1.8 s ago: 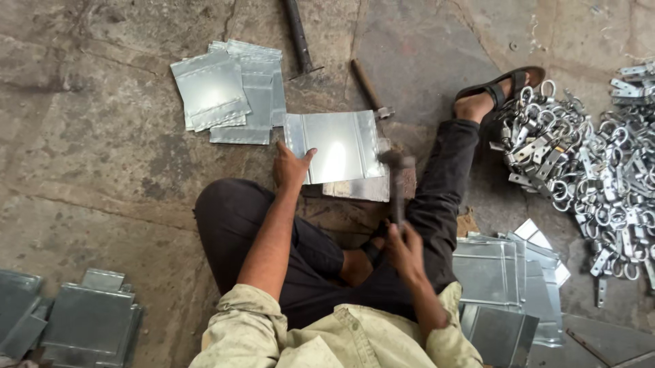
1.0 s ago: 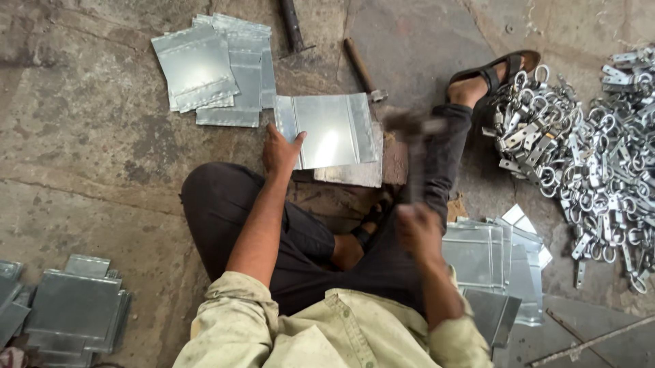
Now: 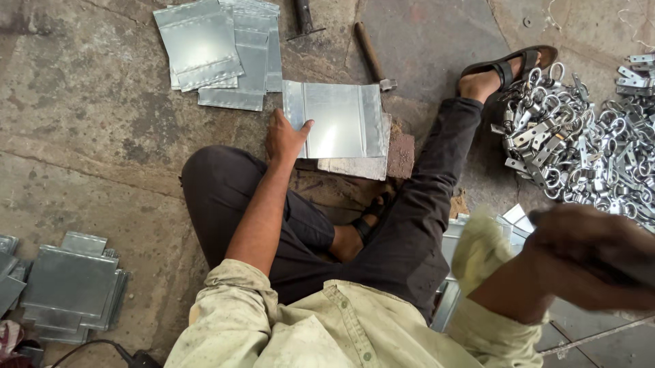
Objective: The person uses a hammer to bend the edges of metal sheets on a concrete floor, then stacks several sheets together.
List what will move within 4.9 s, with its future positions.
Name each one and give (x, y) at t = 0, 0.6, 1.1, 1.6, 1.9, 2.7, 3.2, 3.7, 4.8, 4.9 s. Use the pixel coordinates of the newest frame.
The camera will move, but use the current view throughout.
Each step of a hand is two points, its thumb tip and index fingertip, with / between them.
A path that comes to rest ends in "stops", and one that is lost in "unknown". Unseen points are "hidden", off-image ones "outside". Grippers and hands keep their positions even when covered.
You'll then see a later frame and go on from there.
shiny metal sheet with creased edges: (333, 120) (333, 120) (336, 120) (335, 128) (335, 130) (336, 136) (330, 134) (334, 135) (333, 147) (330, 147)
ball-peen hammer with dark metal handle: (619, 271) (568, 141) (391, 172) (598, 273) (401, 154) (462, 130) (380, 167) (604, 262) (390, 155) (474, 128)
left hand: (313, 122)/(279, 111) (311, 116)/(273, 108) (314, 117)/(283, 102) (313, 122)/(276, 109) (312, 122)/(277, 104) (315, 128)/(281, 109) (312, 127)/(277, 106) (312, 130)/(276, 108) (308, 138)/(275, 112) (306, 139)/(274, 113)
right hand: (642, 296)/(638, 240) (534, 195)/(501, 209) (402, 202)/(398, 209) (532, 249)/(513, 209) (407, 193)/(399, 210) (456, 189)/(441, 203) (411, 195)/(403, 196) (546, 262)/(522, 223) (390, 188)/(384, 198) (445, 195)/(440, 191)

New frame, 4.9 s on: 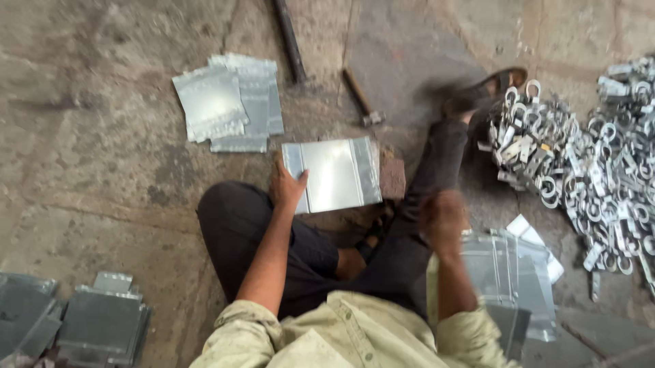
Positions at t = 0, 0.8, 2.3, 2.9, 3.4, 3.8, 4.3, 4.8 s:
ball-peen hammer with dark metal handle: (450, 138) (552, 123) (475, 98) (393, 132) (398, 168) (401, 148) (480, 156) (385, 169)
left hand: (308, 170)/(277, 151) (311, 170)/(281, 157) (313, 175)/(282, 163) (316, 174)/(286, 162) (311, 178)/(281, 168) (309, 183)/(284, 175) (310, 177)/(286, 170) (310, 170)/(284, 163)
right hand: (436, 201)/(432, 199) (495, 192)/(473, 188) (462, 166)/(441, 173) (407, 172)/(399, 185) (391, 203)/(398, 200) (406, 194)/(399, 208) (454, 203)/(442, 195) (384, 196)/(387, 194)

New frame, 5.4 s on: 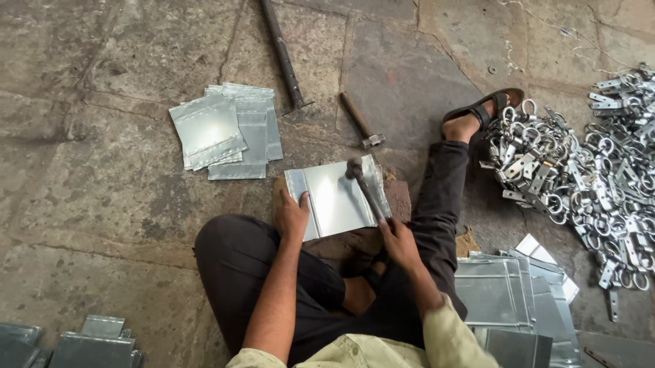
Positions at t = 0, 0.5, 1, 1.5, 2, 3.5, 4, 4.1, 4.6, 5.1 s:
shiny metal sheet with creased edges: (337, 197) (337, 168) (334, 168) (330, 163) (336, 164) (336, 162) (336, 162) (334, 162) (335, 162) (325, 158)
ball-peen hammer with dark metal handle: (366, 194) (408, 234) (404, 232) (380, 228) (386, 209) (401, 212) (367, 217) (374, 214) (352, 220) (366, 212)
left hand: (306, 195)/(282, 190) (317, 206)/(302, 204) (312, 170)/(288, 170) (317, 173)/(296, 167) (323, 174)/(303, 164) (322, 175)/(300, 167) (320, 175)/(301, 167) (321, 173)/(295, 166) (314, 175)/(307, 171) (312, 174)/(296, 168)
right hand: (381, 217)/(384, 218) (410, 262)/(404, 272) (405, 257)/(401, 268) (384, 266)/(383, 256) (392, 225)/(386, 233) (399, 234)/(397, 243) (376, 234)/(378, 242) (377, 232)/(375, 243) (362, 233)/(365, 242) (368, 232)/(367, 243)

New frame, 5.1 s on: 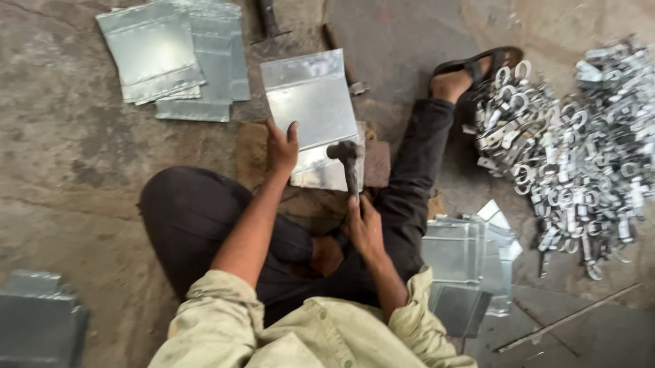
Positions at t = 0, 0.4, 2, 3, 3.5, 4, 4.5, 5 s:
shiny metal sheet with creased edges: (310, 107) (298, 94) (306, 75) (314, 121) (323, 115) (304, 112) (306, 117) (307, 117)
ball-peen hammer with dark metal handle: (351, 177) (342, 183) hidden (379, 180) (374, 183) (361, 165) (374, 174) (357, 186)
left hand: (295, 124)/(275, 115) (294, 118)/(252, 108) (302, 101)/(278, 98) (276, 123)/(260, 95) (274, 120)/(261, 102) (273, 108)/(249, 82) (271, 119)/(255, 103) (283, 122)/(257, 107)

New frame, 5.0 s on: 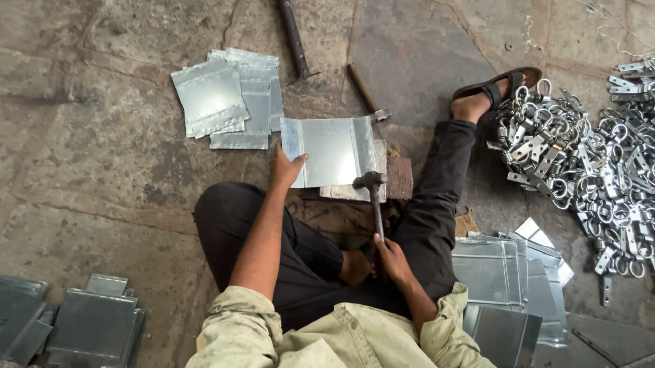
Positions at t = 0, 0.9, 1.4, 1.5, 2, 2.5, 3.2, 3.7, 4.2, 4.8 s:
shiny metal sheet with creased edges: (327, 151) (330, 151) (331, 154) (329, 152) (330, 157) (332, 157) (333, 159) (329, 161) (329, 166) (331, 167)
ball-peen hammer with dark metal handle: (376, 210) (379, 197) (424, 206) (381, 205) (572, 275) (507, 163) (492, 147) (378, 172) (489, 219) (546, 216)
right hand: (377, 235)/(373, 250) (391, 232)/(386, 244) (435, 254)/(422, 233) (392, 238)/(392, 239) (514, 269)/(491, 234) (486, 215)/(463, 217) (478, 203)/(457, 208) (391, 208)/(386, 221) (451, 225)/(434, 209) (475, 229)/(454, 208)

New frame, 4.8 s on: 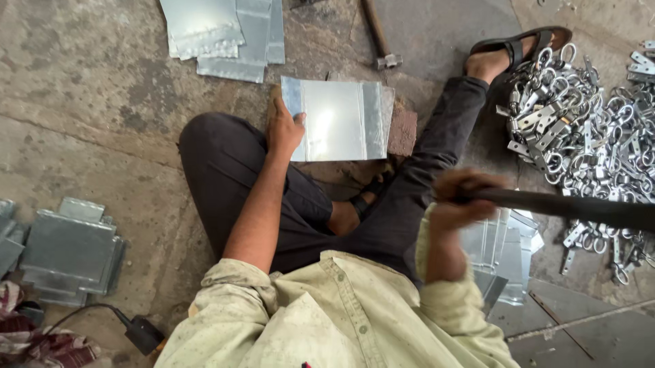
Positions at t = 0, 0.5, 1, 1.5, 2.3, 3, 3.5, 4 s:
shiny metal sheet with creased edges: (334, 120) (336, 120) (338, 127) (341, 122) (339, 126) (341, 124) (339, 129) (340, 131)
ball-peen hammer with dark metal handle: (568, 206) (549, 108) (419, 127) (410, 140) (383, 139) (380, 128) (584, 187) (576, 109)
left hand: (303, 115)/(274, 95) (305, 118)/(277, 101) (306, 120)/(278, 99) (308, 120)/(279, 102) (309, 120)/(283, 103) (311, 121)/(284, 104) (307, 125)/(284, 110) (308, 126)/(283, 110)
right hand: (490, 210)/(470, 185) (501, 186)/(471, 182) (421, 170)/(411, 183) (413, 171)/(407, 171) (400, 163)/(392, 170) (394, 154)/(389, 160) (491, 183)/(469, 157) (523, 163)/(494, 145)

